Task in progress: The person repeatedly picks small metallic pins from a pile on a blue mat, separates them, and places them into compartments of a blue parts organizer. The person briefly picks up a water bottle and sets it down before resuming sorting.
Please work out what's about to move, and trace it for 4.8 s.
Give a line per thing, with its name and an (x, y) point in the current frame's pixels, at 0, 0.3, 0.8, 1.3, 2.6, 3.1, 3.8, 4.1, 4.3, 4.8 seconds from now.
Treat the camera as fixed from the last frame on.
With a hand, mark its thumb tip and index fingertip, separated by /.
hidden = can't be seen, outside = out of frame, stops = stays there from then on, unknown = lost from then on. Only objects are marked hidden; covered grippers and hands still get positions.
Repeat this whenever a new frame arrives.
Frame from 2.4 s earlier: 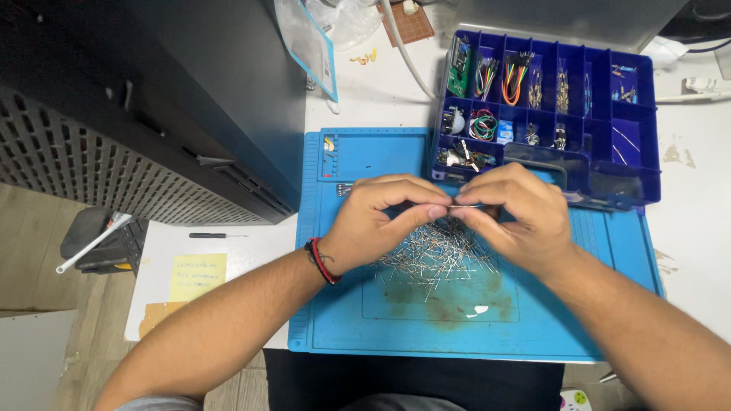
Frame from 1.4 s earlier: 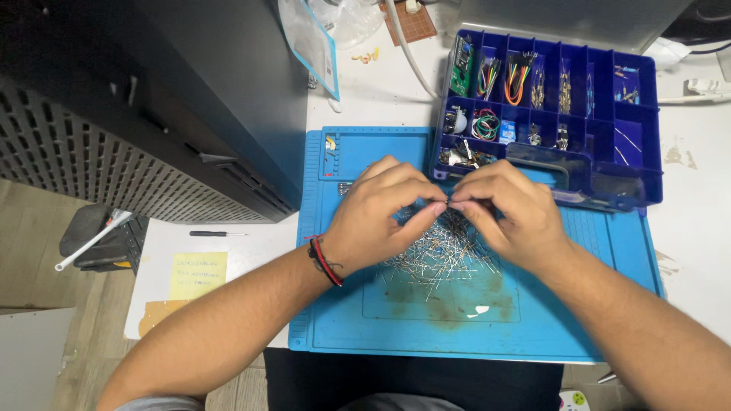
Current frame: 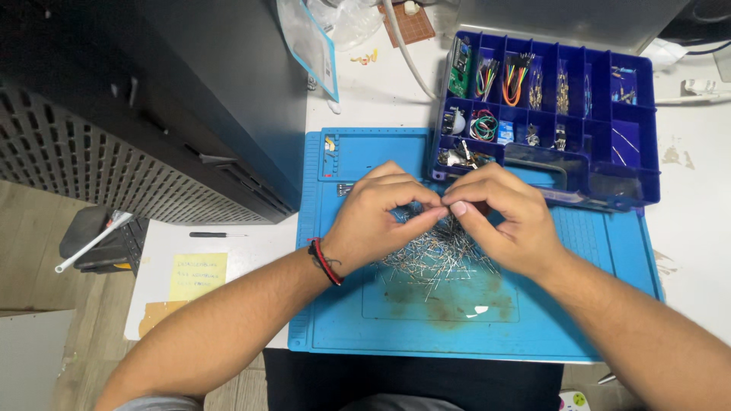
small resistor with thin wire leads: (445, 205) (446, 205) (445, 202) (443, 200) (445, 208) (449, 211) (443, 197) (444, 195) (447, 190) hidden
left hand: (441, 211)/(444, 206) (442, 209)/(447, 204) (441, 206)/(443, 199) (441, 207)/(444, 197) (443, 215)/(447, 212) (446, 220)/(450, 216) (439, 200)/(442, 189) (441, 204)/(445, 191) (438, 198)/(447, 184) (434, 195)/(442, 180)
right hand: (453, 201)/(444, 203) (454, 200)/(445, 202) (445, 220)/(456, 169) (439, 222)/(445, 168) (451, 205)/(449, 209) (455, 208)/(452, 209) (439, 221)/(454, 162) (439, 218)/(448, 165) (447, 205)/(456, 159) (545, 100)/(577, 46)

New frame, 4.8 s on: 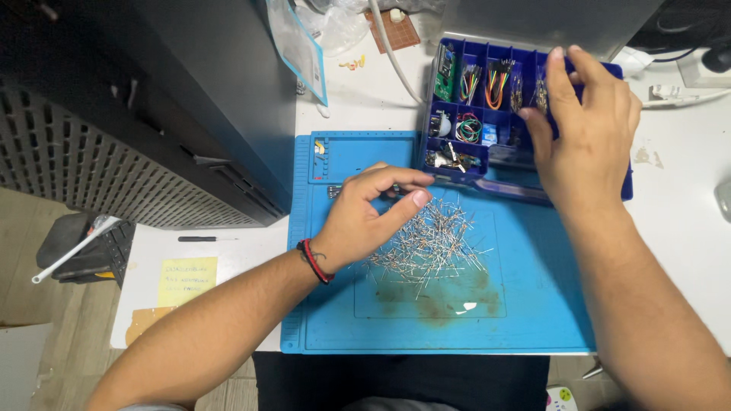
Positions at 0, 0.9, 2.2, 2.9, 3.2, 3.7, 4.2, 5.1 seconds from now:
small resistor with thin wire leads: hidden hidden (437, 206) (439, 204) (438, 192) (435, 199) (499, 128) hidden
left hand: (424, 196)/(431, 182) (404, 178)/(409, 158) (434, 209)/(437, 203) (430, 207)/(431, 203) (426, 196)/(428, 192) (433, 203)/(435, 195) (425, 190)/(429, 183) (416, 184)/(420, 179)
right hand: (526, 105)/(554, 54) (434, 220)/(436, 211) (440, 205)/(443, 203) (443, 196)/(442, 202) (461, 192)/(462, 180) (434, 216)/(442, 167) (482, 144)/(516, 101) (547, 114)/(586, 119)

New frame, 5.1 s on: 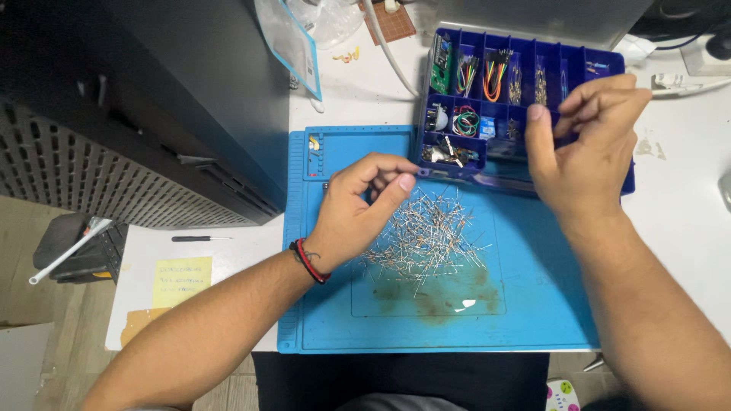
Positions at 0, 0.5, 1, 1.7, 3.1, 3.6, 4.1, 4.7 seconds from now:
small resistor with thin wire leads: hidden hidden hidden (424, 212) (435, 201) (436, 206) stops
left hand: (411, 181)/(415, 175) (379, 196)/(381, 196) (390, 202)/(385, 199) (417, 208)/(405, 212) (421, 201)/(426, 193) (425, 205)/(430, 200) stops
right hand: (546, 106)/(586, 111) (467, 174)/(470, 157) (453, 188)/(451, 175) (432, 213)/(434, 211) (438, 201)/(438, 200) (438, 206)/(438, 205) stops

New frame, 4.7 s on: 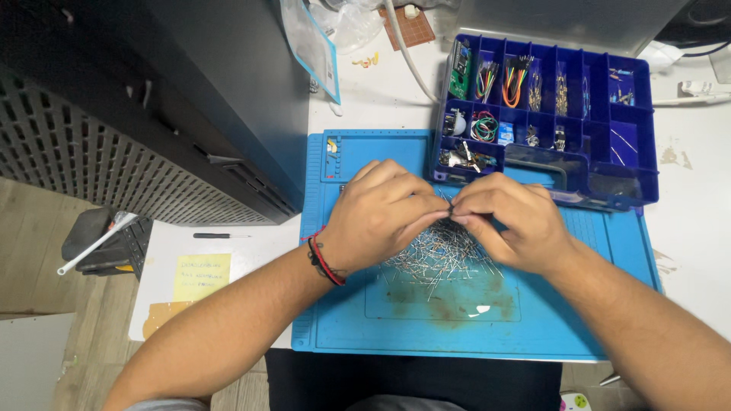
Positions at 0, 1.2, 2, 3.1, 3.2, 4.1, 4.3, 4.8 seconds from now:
left hand: (443, 209)/(445, 206) (445, 215)/(454, 210) (443, 209)/(452, 204) (442, 208)/(450, 185) (444, 210)/(452, 180) (448, 216)/(449, 213) stops

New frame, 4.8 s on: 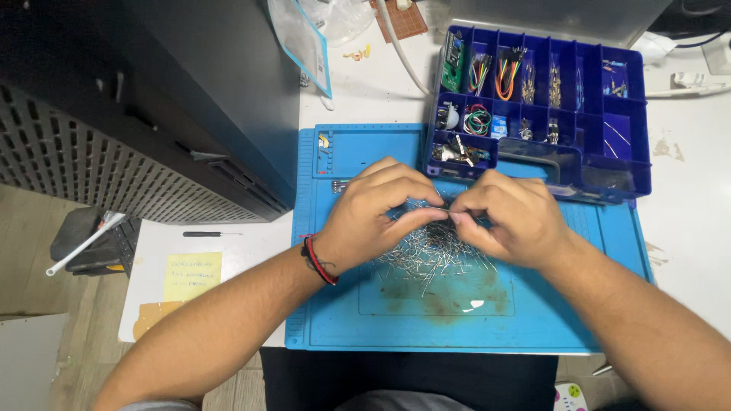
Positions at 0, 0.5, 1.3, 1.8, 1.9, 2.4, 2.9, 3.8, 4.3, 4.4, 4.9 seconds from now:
small resistor with thin wire leads: (448, 210) (449, 215) (452, 210) (448, 212) (449, 209) (556, 96) hidden hidden hidden hidden hidden
left hand: (443, 212)/(444, 203) (446, 220)/(449, 216) (442, 214)/(452, 214) (441, 213)/(451, 213) (440, 209)/(451, 208) (430, 194)/(433, 181) (424, 193)/(421, 188) (156, 390)/outside (219, 380)/(197, 393) (302, 362)/(269, 360) (419, 237)/(413, 221)
right hand: (450, 212)/(451, 209) (450, 211)/(454, 210) (453, 210)/(455, 206) (449, 212)/(451, 209) (450, 206)/(453, 203) (562, 93)/(565, 89) (591, 83)/(602, 64) unknown

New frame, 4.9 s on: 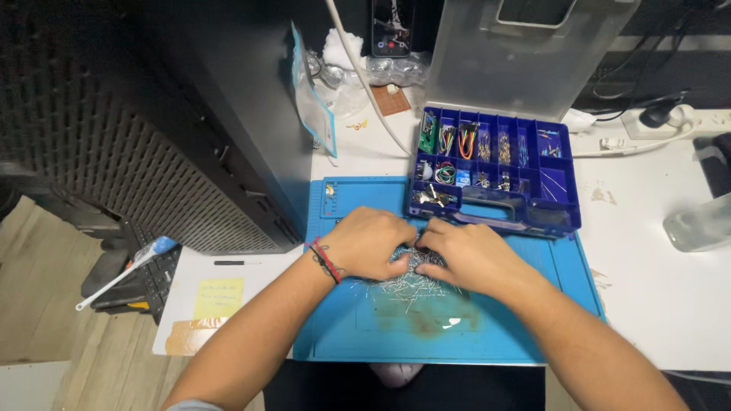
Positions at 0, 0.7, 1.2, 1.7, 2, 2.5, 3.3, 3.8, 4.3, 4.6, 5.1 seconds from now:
left hand: (408, 260)/(405, 249) (411, 238)/(401, 239) (417, 235)/(419, 230) (417, 226)/(422, 224) (416, 226)/(422, 226) (418, 224)/(425, 225) (420, 226)/(427, 223) (419, 229)/(424, 226) (417, 230)/(420, 227) (419, 233)/(420, 232) (417, 234)/(414, 235)
right hand: (426, 269)/(430, 250) (425, 246)/(425, 237) (426, 235)/(423, 231) (431, 230)/(430, 226) (431, 229)/(429, 227) (429, 228)/(431, 226) (432, 231)/(434, 227) (429, 229)/(430, 226) (427, 230)/(429, 228) (429, 230)/(426, 230) (433, 230)/(431, 231)

